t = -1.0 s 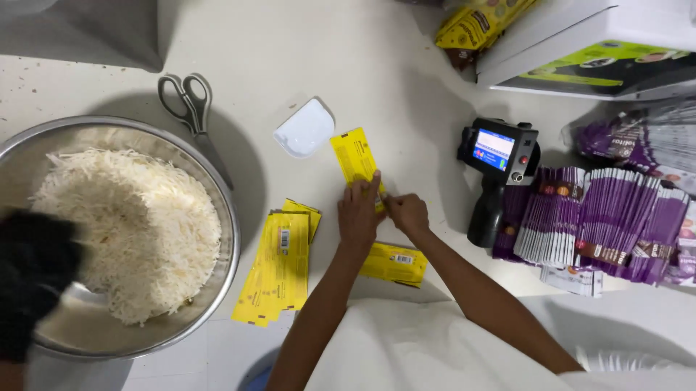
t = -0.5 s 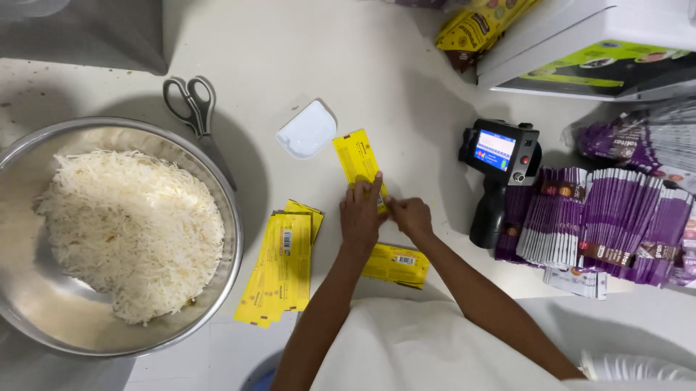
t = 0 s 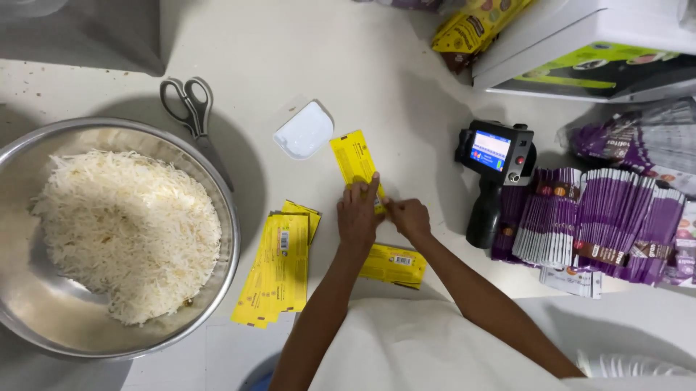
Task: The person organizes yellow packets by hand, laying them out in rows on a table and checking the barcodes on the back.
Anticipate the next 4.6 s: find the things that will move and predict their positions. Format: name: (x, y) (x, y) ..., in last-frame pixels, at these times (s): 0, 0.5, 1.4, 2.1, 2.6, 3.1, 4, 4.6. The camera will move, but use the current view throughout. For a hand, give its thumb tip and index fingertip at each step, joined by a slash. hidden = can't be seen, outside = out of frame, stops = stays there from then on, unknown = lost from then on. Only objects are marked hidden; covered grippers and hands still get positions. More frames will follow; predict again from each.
single yellow packet: (359, 171) (360, 170) (360, 172) (360, 172) (360, 174) (362, 176) (368, 206) (356, 228)
left hand: (383, 214)/(376, 176) (384, 214)/(376, 176) (385, 213)/(376, 175) (386, 214)/(378, 175) (385, 222)/(378, 175) (379, 223)/(371, 171) (392, 200)/(391, 212) (374, 223)/(378, 236)
right hand: (383, 198)/(391, 223) (385, 198)/(390, 222) (381, 188)/(381, 207) (386, 200)/(387, 221) (391, 198)/(390, 216) (385, 207)/(391, 195) (386, 223)/(380, 184) (410, 190)/(388, 212)

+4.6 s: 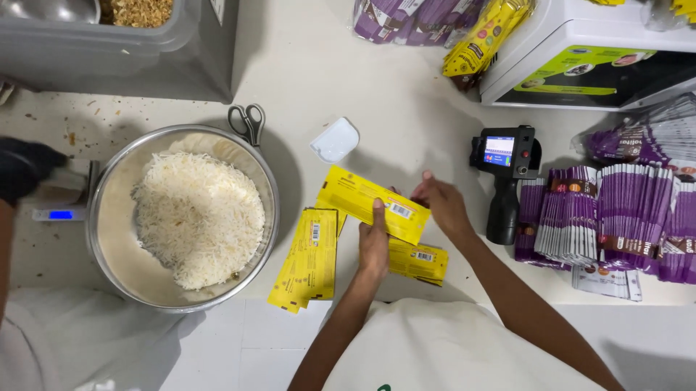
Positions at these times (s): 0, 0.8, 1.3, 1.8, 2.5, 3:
single yellow packet: (374, 204) (322, 251) (302, 278) stops
small stack of yellow packets: (409, 258) (409, 258) (403, 245) (403, 211) (394, 186) (395, 182)
left hand: (385, 186)/(392, 208) (328, 237)/(319, 239) (353, 244)/(347, 243) (391, 208)/(385, 209) (398, 186)/(378, 176) (411, 215)/(408, 189)
right hand: (420, 173)/(403, 198) (409, 237)/(407, 223) (404, 258)/(412, 248) (416, 198)/(411, 202) (408, 172)/(411, 175) (419, 164)/(422, 163)

